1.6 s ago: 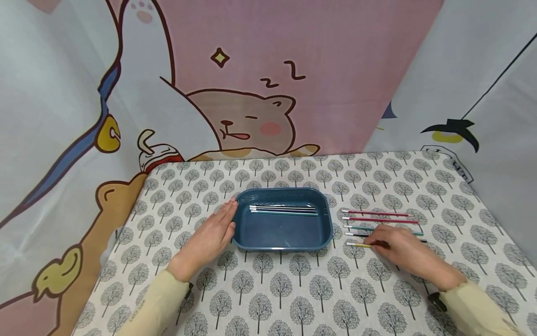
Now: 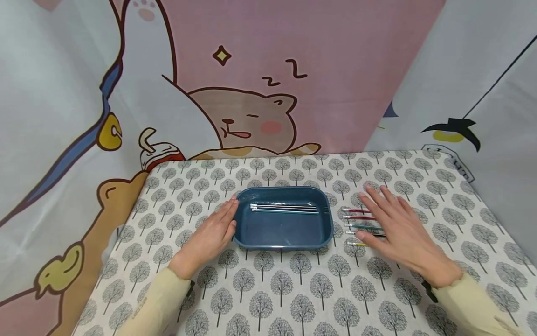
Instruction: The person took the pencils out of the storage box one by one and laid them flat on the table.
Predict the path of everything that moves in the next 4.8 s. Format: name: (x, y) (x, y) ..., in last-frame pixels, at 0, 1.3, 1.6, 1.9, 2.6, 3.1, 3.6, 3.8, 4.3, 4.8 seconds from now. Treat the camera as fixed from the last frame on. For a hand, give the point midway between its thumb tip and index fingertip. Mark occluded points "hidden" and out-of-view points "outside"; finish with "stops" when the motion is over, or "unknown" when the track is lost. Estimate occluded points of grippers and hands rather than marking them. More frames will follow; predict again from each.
right hand: (366, 214) (285, 205) (273, 202) (266, 202) (256, 202) (259, 209) (264, 212) (265, 214) (267, 217) (268, 219)

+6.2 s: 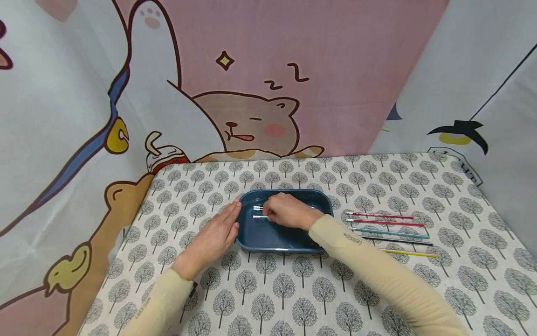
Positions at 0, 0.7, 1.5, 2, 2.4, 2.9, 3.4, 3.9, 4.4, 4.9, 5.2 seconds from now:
teal pencil: (287, 217) (281, 207) (285, 195) (305, 191) (328, 192) (352, 197) (374, 214) (390, 227) (394, 239) (394, 254) (394, 258)
right hand: (272, 219) (267, 202) (269, 188) (288, 184) (312, 186) (338, 192) (359, 208) (377, 222) (377, 233) (378, 250) (376, 256)

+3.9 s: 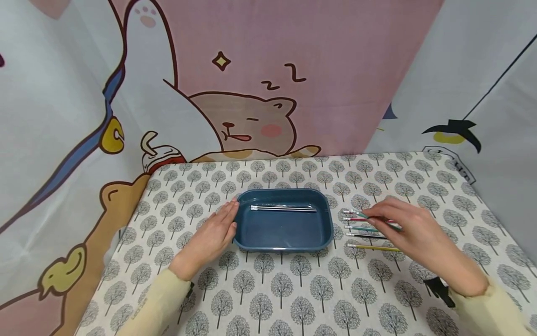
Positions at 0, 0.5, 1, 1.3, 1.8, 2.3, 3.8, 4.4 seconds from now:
teal pencil: (387, 225) (390, 236) (390, 251) (391, 255) (391, 259) stops
right hand: (373, 220) (374, 231) (374, 248) (373, 254) (372, 256) (370, 258) (370, 258) (377, 239)

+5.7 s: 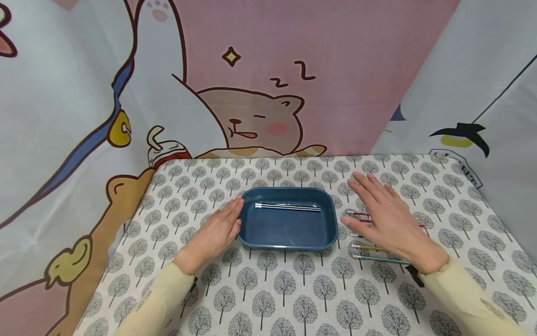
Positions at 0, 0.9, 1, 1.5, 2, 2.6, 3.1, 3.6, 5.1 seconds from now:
right hand: (353, 200) (289, 187) (283, 186) (265, 187) (261, 194) (264, 205) (268, 210) (270, 211) (277, 217)

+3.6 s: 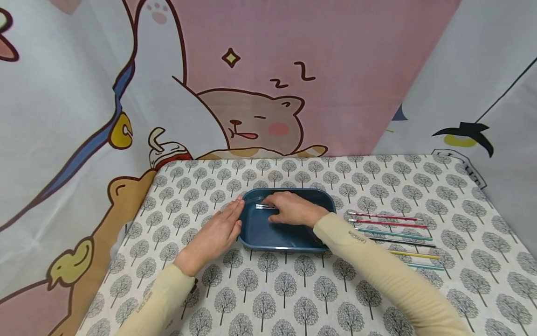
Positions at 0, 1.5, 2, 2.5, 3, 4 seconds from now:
dark blue pencil: (289, 209) (290, 219) (288, 215) (285, 211) (286, 207) (316, 209)
right hand: (271, 212) (277, 218) (274, 212) (272, 206) (273, 203) (305, 205)

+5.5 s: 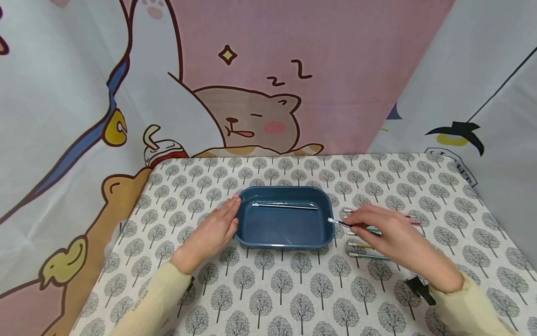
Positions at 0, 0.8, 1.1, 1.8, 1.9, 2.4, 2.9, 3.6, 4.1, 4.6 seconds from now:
dark blue pencil: (368, 232) (387, 251) (391, 258) (395, 266) stops
right hand: (355, 227) (372, 248) (376, 255) (378, 265) (378, 265) (377, 266) (375, 267) (376, 262) (379, 239) (364, 218)

